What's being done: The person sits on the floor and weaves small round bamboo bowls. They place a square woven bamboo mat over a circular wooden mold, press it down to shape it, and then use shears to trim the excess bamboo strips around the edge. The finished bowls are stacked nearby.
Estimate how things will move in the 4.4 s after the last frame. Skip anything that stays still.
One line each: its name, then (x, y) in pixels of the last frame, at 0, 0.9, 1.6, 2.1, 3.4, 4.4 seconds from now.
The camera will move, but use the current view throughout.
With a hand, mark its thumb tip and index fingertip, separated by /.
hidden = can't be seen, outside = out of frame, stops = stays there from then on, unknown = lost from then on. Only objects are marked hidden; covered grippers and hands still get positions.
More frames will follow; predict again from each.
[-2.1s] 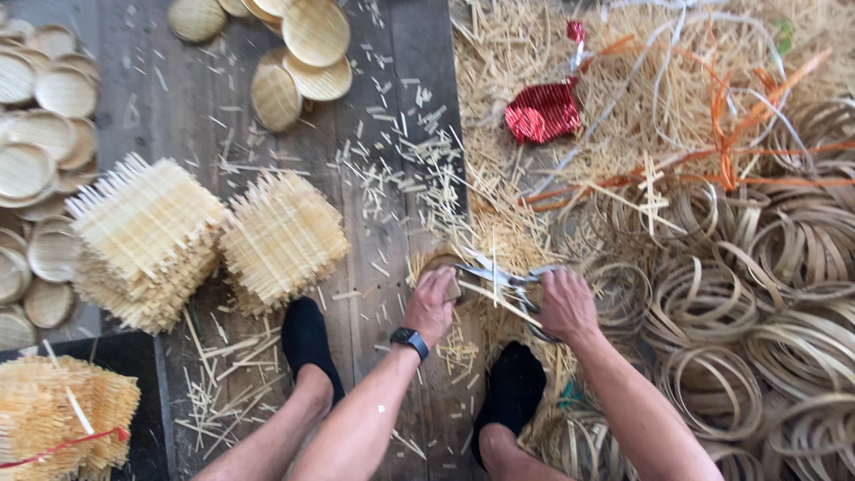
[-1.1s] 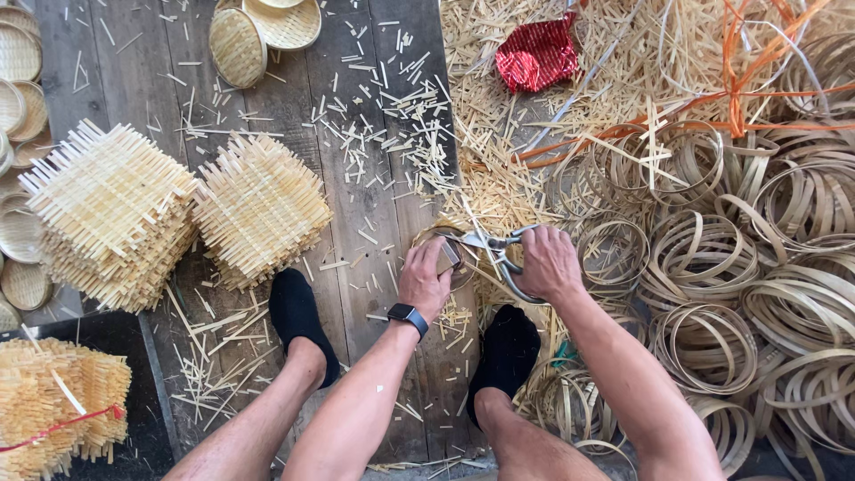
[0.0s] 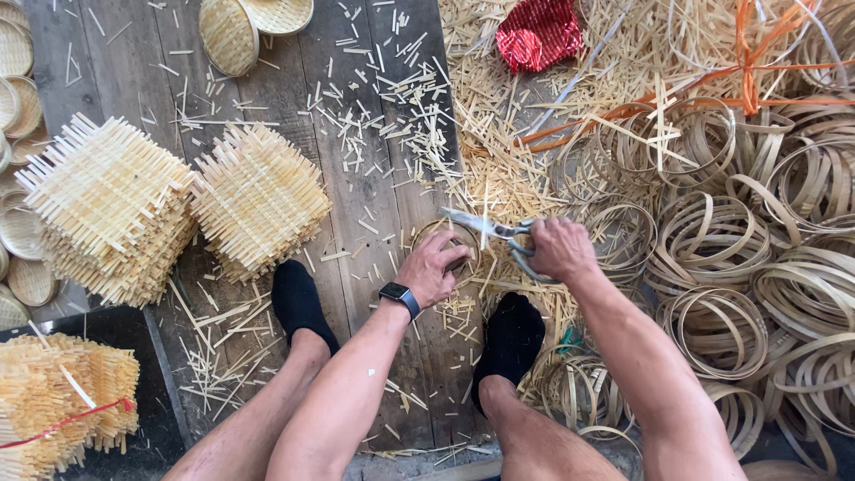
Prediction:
metal shears: (505, 234) (541, 211) stops
round wooden mold with block handle: (446, 247) (453, 272) (450, 271) (449, 273) (478, 262) (446, 240)
small woven bamboo bowl: (442, 232) (455, 253) (450, 255) (448, 258) (443, 261) outside
left hand: (447, 270)/(467, 253) (440, 239)/(434, 236) (424, 276)/(428, 274) (424, 280)/(430, 278) (429, 224)/(427, 229) (369, 207)/(353, 181)
right hand: (519, 247)/(547, 240) (480, 259)/(479, 260) (478, 274)/(479, 276) (476, 284)/(477, 285) (495, 267)/(489, 253) (469, 241)/(462, 245)

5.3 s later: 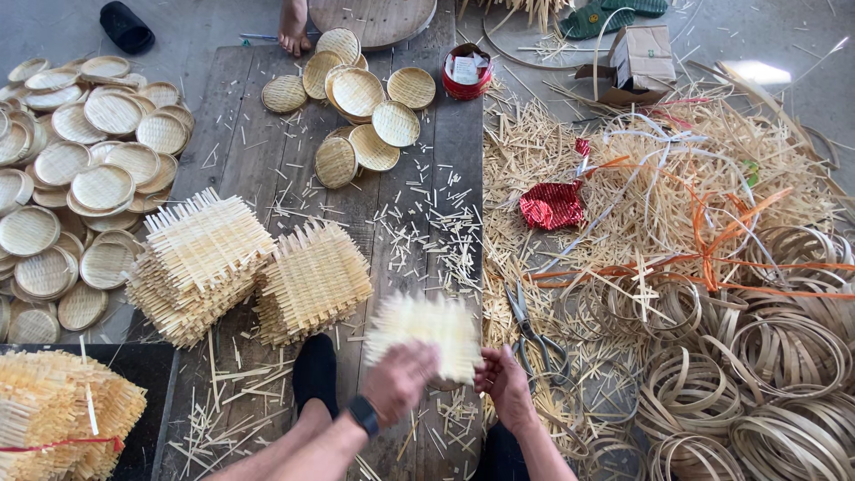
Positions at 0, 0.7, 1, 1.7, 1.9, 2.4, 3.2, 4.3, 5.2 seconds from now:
woven bamboo mat: (423, 337) (441, 349) (442, 347) (457, 338) (467, 359) stops
thin bamboo ring: hidden hidden hidden hidden (567, 394) (628, 325) (532, 471) (504, 371) (499, 345)
left hand: (419, 369)/(443, 357) (418, 361)/(412, 351) (420, 358)/(414, 350) (415, 349)/(391, 335) (402, 336)/(375, 324) (567, 363)/(569, 342) (503, 322)/(493, 393) (468, 304)/(467, 328) (461, 309)/(454, 333)
right hand: (494, 350)/(480, 358) (471, 361)/(481, 359) (472, 359)/(482, 359) (555, 347)/(557, 342) (567, 362)/(568, 355) (599, 365)/(606, 360) (518, 413)/(523, 403) (560, 314)/(539, 340) (541, 324)/(536, 355)

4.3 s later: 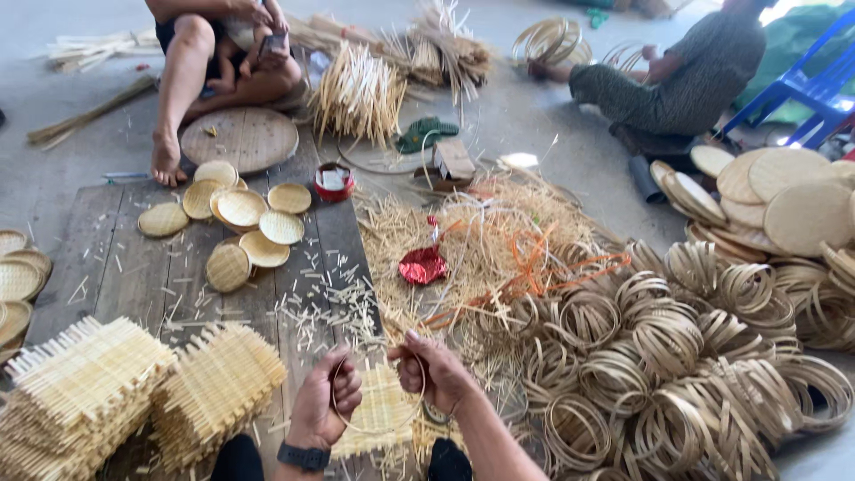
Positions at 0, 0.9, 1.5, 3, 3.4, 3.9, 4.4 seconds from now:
woven bamboo mat: (375, 408) (375, 408) (375, 408) (375, 408) (375, 408) (374, 374) (376, 377)
thin bamboo ring: (378, 393) (375, 380) (367, 414) (369, 408) (369, 405) (375, 394) (377, 400)
left hand: (341, 347)/(343, 367) (339, 361)/(337, 382) (335, 403)/(329, 405) (341, 408)/(335, 404) (343, 395)/(339, 395) (362, 367)/(363, 358) (373, 368)/(371, 369)
right hand: (409, 334)/(399, 358) (402, 352)/(404, 378) (392, 394)/(395, 392) (399, 398)/(399, 393) (397, 398)/(401, 392) (383, 396)/(385, 412) (369, 418)/(369, 431)

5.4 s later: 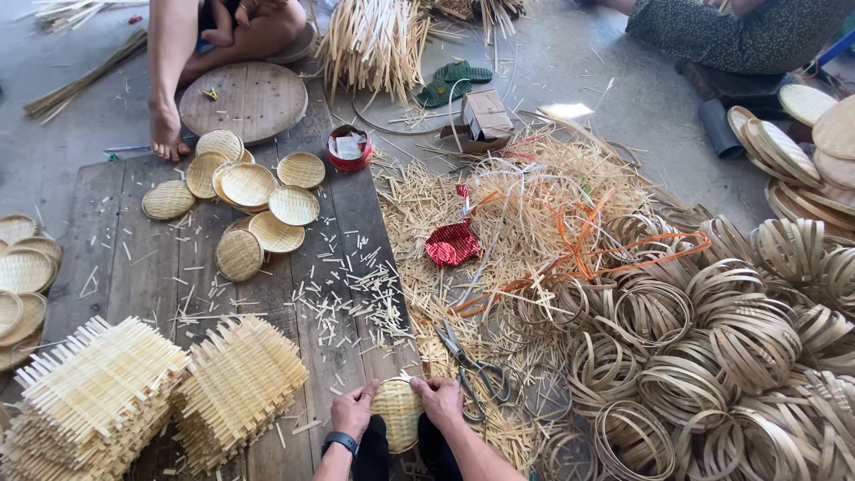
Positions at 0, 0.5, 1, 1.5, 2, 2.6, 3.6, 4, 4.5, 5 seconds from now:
metal shears: (465, 363) (465, 363) (465, 363) (465, 363) (447, 360) (440, 381) (427, 380) (431, 386) (422, 390) (426, 398)
woven bamboo mat: (397, 412) (387, 425) (366, 379) (374, 377) (370, 361) (377, 369) (381, 370) (382, 374) (381, 375) (374, 376)
left hand: (376, 383)/(369, 390) (384, 401)/(377, 382) (380, 437)/(384, 423) (392, 419)/(385, 393) (390, 406)/(375, 376) (392, 416)/(377, 389) (395, 415)/(393, 391) (393, 422)/(387, 390) (398, 424)/(396, 393) (386, 433)/(386, 396)
right hand: (412, 382)/(419, 392) (442, 377)/(446, 382) (476, 385)/(479, 378) (523, 379)/(520, 369) (458, 408)/(475, 376) (444, 414)/(468, 394) (443, 407)/(457, 383) (443, 409)/(462, 386) (446, 411)/(457, 389) (452, 410)/(461, 399)

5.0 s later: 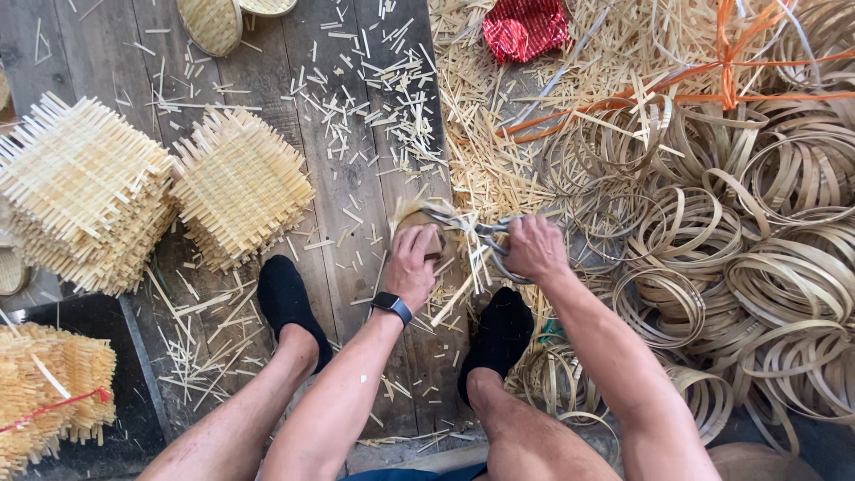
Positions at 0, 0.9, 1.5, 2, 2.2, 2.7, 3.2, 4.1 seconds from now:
metal shears: (481, 231) (487, 232) (515, 226) (490, 232) (515, 215) (518, 197) stops
round wooden mold with block handle: (426, 237) (430, 240) (430, 242) (427, 247) (429, 245) (441, 260) (437, 255) (431, 262)
woven bamboo mat: (419, 214) (423, 219) (430, 222) (423, 227) (428, 225) (441, 238) (437, 238) (426, 244)
thin bamboo ring: hidden hidden (430, 238) (429, 240) (429, 242) (441, 255) (437, 258) (429, 255)
left hand: (430, 259)/(433, 223) (429, 259)/(431, 222) (429, 266)/(441, 239) (424, 264)/(445, 247) (430, 264)/(447, 243) (425, 239)/(421, 230) (416, 234)/(415, 233) (421, 251)/(414, 246)
right hand: (508, 241)/(521, 230) (510, 242)/(527, 234) (529, 235)/(551, 240) (511, 246)/(526, 233) (524, 234)/(545, 232) (464, 238)/(465, 237) (466, 245)/(466, 249) (440, 264)/(457, 260)

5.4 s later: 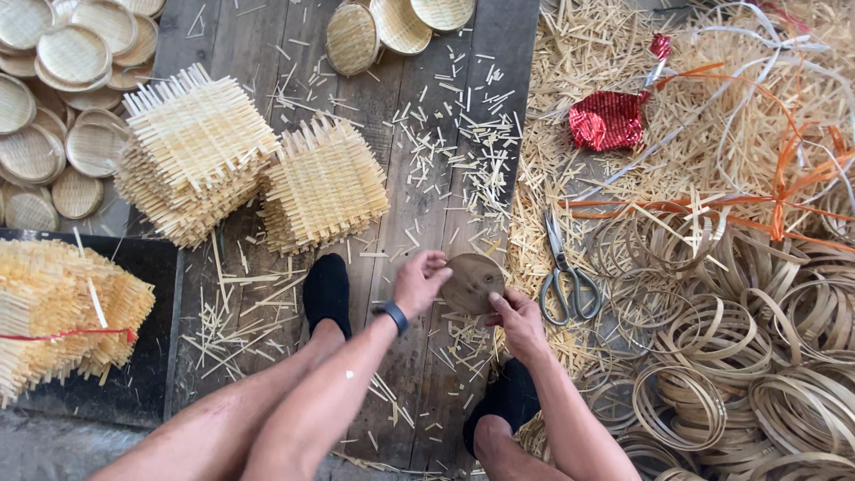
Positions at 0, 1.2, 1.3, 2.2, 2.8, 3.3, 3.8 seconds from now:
woven bamboo mat: (327, 179) (467, 283) (462, 285) (457, 270) stops
thin bamboo ring: hidden hidden hidden hidden (593, 321) (557, 381) (538, 434)
left hand: (448, 270)/(440, 255) (453, 304)/(435, 274) (434, 281)/(418, 263) (419, 259)/(387, 242) (557, 299)/(569, 299) (543, 334)/(548, 328) (522, 282)/(501, 355)
right hand: (492, 294)/(485, 292) (497, 293)/(499, 290) (496, 293)/(498, 292) (662, 340)/(666, 330) (586, 295)/(583, 293) (577, 367)/(591, 338) (524, 378)/(525, 355)

